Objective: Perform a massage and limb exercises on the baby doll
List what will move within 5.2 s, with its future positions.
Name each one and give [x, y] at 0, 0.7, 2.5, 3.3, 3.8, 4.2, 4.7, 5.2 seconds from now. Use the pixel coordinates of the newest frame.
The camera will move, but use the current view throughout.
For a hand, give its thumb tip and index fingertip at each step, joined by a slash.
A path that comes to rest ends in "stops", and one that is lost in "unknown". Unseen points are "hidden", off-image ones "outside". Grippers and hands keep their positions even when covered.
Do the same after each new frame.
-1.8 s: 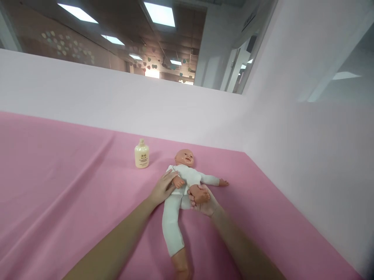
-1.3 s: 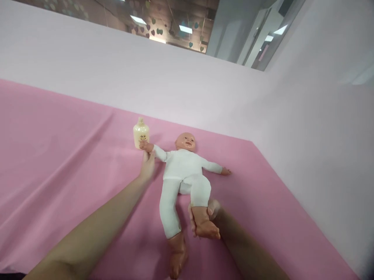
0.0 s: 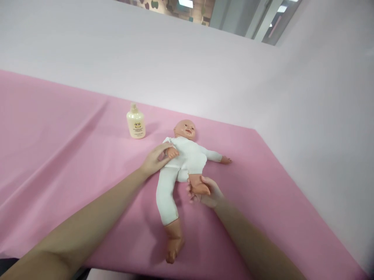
left hand: [172, 156]/[171, 146] [161, 145]/[159, 137] [157, 142]/[154, 135] [154, 140]/[149, 132] [174, 157]/[175, 149] [153, 138]/[149, 131] [171, 154]/[173, 146] [165, 148]/[165, 140]

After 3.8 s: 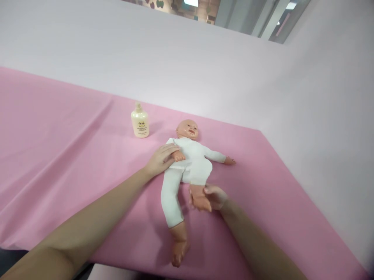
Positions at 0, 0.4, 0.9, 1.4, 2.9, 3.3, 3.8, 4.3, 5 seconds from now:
left hand: [177, 157]/[179, 149] [157, 138]/[153, 130] [175, 155]/[177, 146] [169, 148]/[169, 140] [152, 137]/[151, 133] [170, 149]/[168, 140] [156, 139]/[152, 132] [174, 158]/[176, 149] [165, 145]/[163, 138]
right hand: [205, 190]/[192, 195] [218, 222]/[199, 226] [211, 186]/[199, 196] [221, 182]/[208, 195] [209, 222]/[197, 227] [218, 178]/[202, 184] [209, 224]/[189, 222] [212, 170]/[201, 175] [223, 196]/[203, 199]

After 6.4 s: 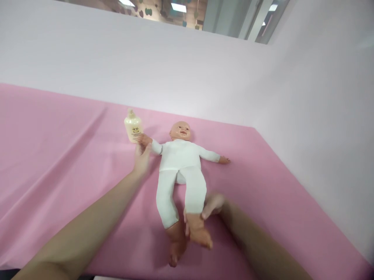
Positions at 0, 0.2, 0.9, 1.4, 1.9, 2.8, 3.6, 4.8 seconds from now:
left hand: [150, 143]/[147, 138] [141, 142]/[140, 137] [150, 143]/[148, 137] [164, 152]/[164, 145] [141, 140]/[140, 138] [144, 141]/[143, 136] [146, 142]/[145, 136] [152, 146]/[149, 138]
right hand: [205, 213]/[190, 220] [210, 225]/[193, 231] unknown

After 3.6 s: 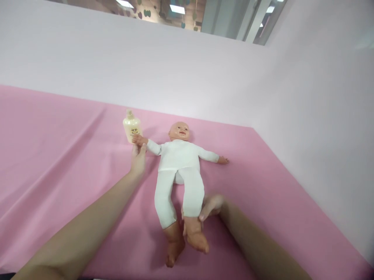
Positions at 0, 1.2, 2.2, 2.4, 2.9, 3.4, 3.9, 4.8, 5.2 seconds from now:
left hand: [145, 143]/[144, 137] [151, 146]/[148, 138] [165, 157]/[168, 149] [167, 158]/[170, 150] [152, 146]/[149, 138] [160, 150]/[158, 143] [150, 145]/[148, 140] [155, 147]/[153, 141] [138, 143]/[137, 139]

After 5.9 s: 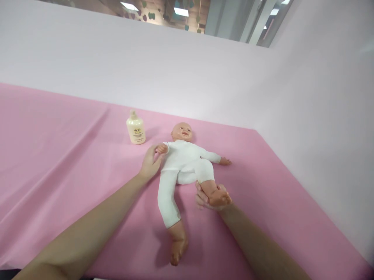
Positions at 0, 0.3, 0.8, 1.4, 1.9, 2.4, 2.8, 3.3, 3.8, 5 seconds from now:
left hand: [163, 153]/[163, 146] [169, 158]/[171, 151] [160, 149]/[159, 144] [156, 147]/[154, 141] [169, 160]/[174, 153] [154, 146]/[153, 141] [141, 143]/[142, 141] [150, 144]/[146, 137] [171, 163]/[175, 154] [147, 142]/[145, 137]
right hand: [217, 184]/[199, 189] [207, 175]/[194, 179] [209, 209]/[192, 213] [213, 219]/[192, 221] [201, 177]/[194, 185] [207, 201]/[191, 209] [214, 241]/[189, 233] [220, 215]/[195, 215] [201, 172]/[196, 176] [218, 216]/[199, 222]

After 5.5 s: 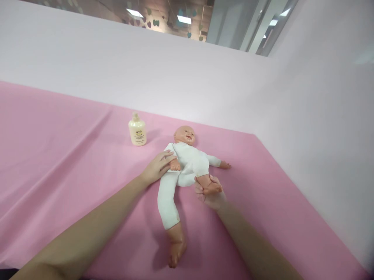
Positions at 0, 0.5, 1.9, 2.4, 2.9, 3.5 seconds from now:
left hand: [170, 164]/[176, 157] [148, 145]/[145, 141] [172, 163]/[176, 157] [158, 150]/[155, 144] [139, 146]/[143, 143] [171, 162]/[175, 155]
right hand: [207, 174]/[196, 178] [209, 209]/[192, 212] [206, 177]/[192, 185] [209, 196]/[190, 201] [214, 245]/[190, 239] [207, 175]/[195, 181]

